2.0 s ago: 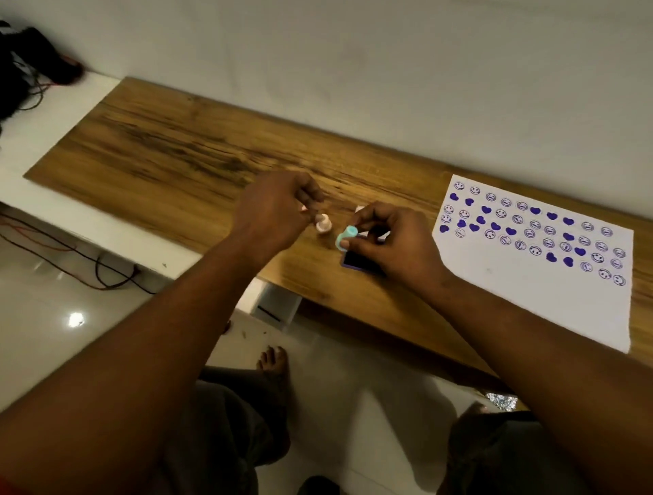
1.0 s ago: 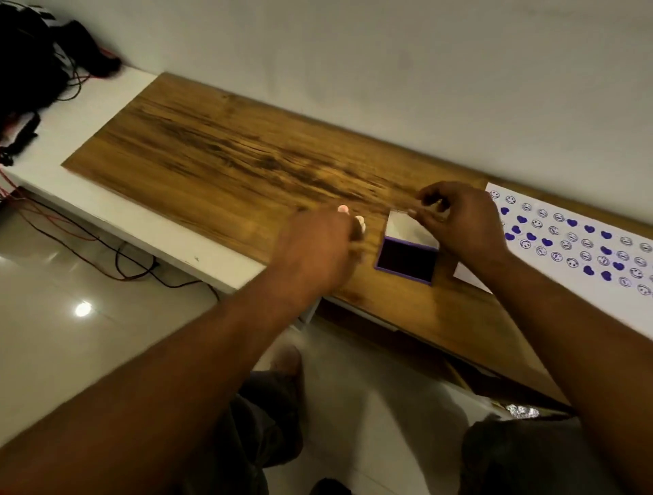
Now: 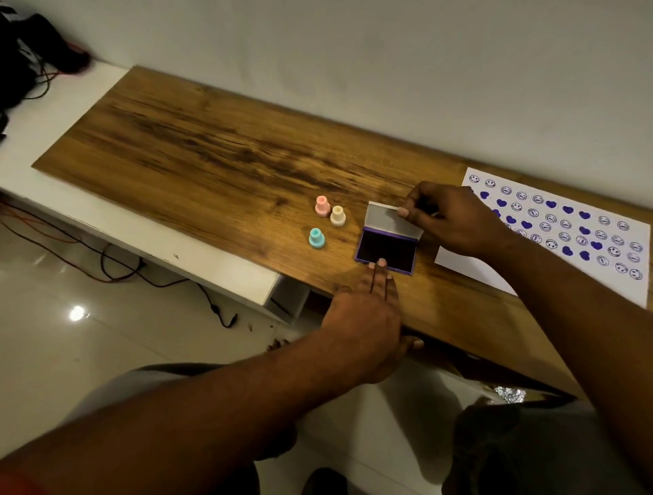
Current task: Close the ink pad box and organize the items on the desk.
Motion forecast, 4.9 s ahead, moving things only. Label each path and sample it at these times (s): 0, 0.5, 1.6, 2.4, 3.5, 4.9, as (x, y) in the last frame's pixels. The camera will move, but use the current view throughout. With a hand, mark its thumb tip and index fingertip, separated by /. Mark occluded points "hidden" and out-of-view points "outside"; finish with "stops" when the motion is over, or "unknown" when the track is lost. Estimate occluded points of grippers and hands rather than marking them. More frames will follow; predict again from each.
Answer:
ink pad box with white lid: (389, 240) (384, 249) (383, 250) (392, 248) (393, 248) (399, 196)
left hand: (414, 337)/(390, 272) (417, 341)/(391, 271) (413, 338)/(384, 264) (395, 320)/(377, 247) (386, 319)/(365, 241) (402, 319)/(380, 243)
right hand: (402, 208)/(406, 210) (392, 241)/(396, 231) (386, 272)/(388, 242) (389, 264)/(389, 225) (390, 269)/(392, 242) (391, 223)/(404, 195)

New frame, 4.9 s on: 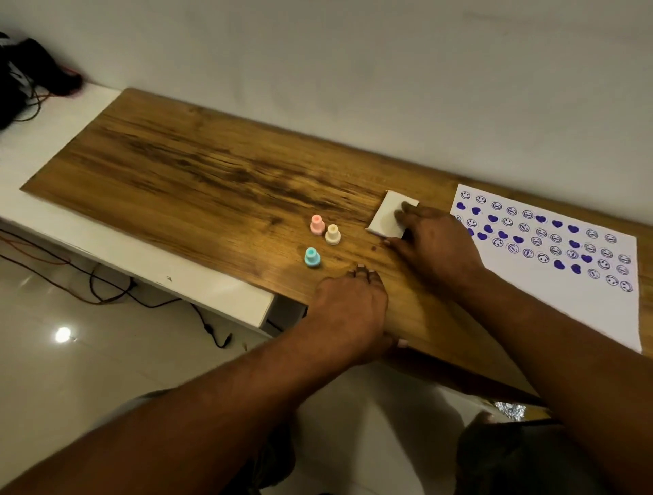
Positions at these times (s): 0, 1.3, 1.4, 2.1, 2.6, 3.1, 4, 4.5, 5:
cream stamp: (333, 235) (333, 235) (333, 235) (333, 235) (333, 235) (332, 233) (369, 170) stops
ink pad box with white lid: (393, 215) (396, 193) stops
left hand: (401, 338)/(376, 261) (401, 306)/(374, 242) (401, 304)/(374, 241) (398, 303)/(373, 234) (400, 300)/(374, 233) (299, 225)/(299, 215) (306, 227)/(305, 214) (310, 227)/(311, 219) (295, 227)/(300, 215)
right hand: (386, 240)/(398, 212) (393, 217)/(405, 190) (392, 218)/(404, 190) (390, 216)/(402, 188) (390, 217)/(401, 187) (331, 239)/(330, 218) (367, 176)/(376, 166) (373, 173)/(383, 163) (330, 219)/(319, 196)

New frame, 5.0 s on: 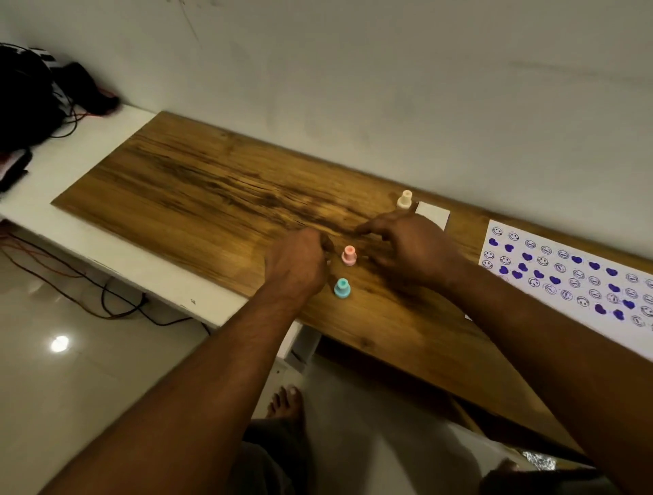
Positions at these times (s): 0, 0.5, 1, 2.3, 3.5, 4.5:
blue stamp: (342, 288) (342, 288) (342, 288) (341, 287) (388, 223) (395, 228)
pink stamp: (349, 255) (348, 254) (392, 211) stops
left hand: (325, 256)/(330, 244) (320, 259)/(323, 252) (326, 262)/(329, 254) (317, 256)/(324, 245) (320, 254)/(325, 248) (535, 347)/(514, 300)
right hand: (364, 250)/(353, 226) (347, 252)/(340, 237) (391, 209)/(399, 196) (336, 293)/(336, 272) (383, 224)/(392, 211) (629, 384)/outside

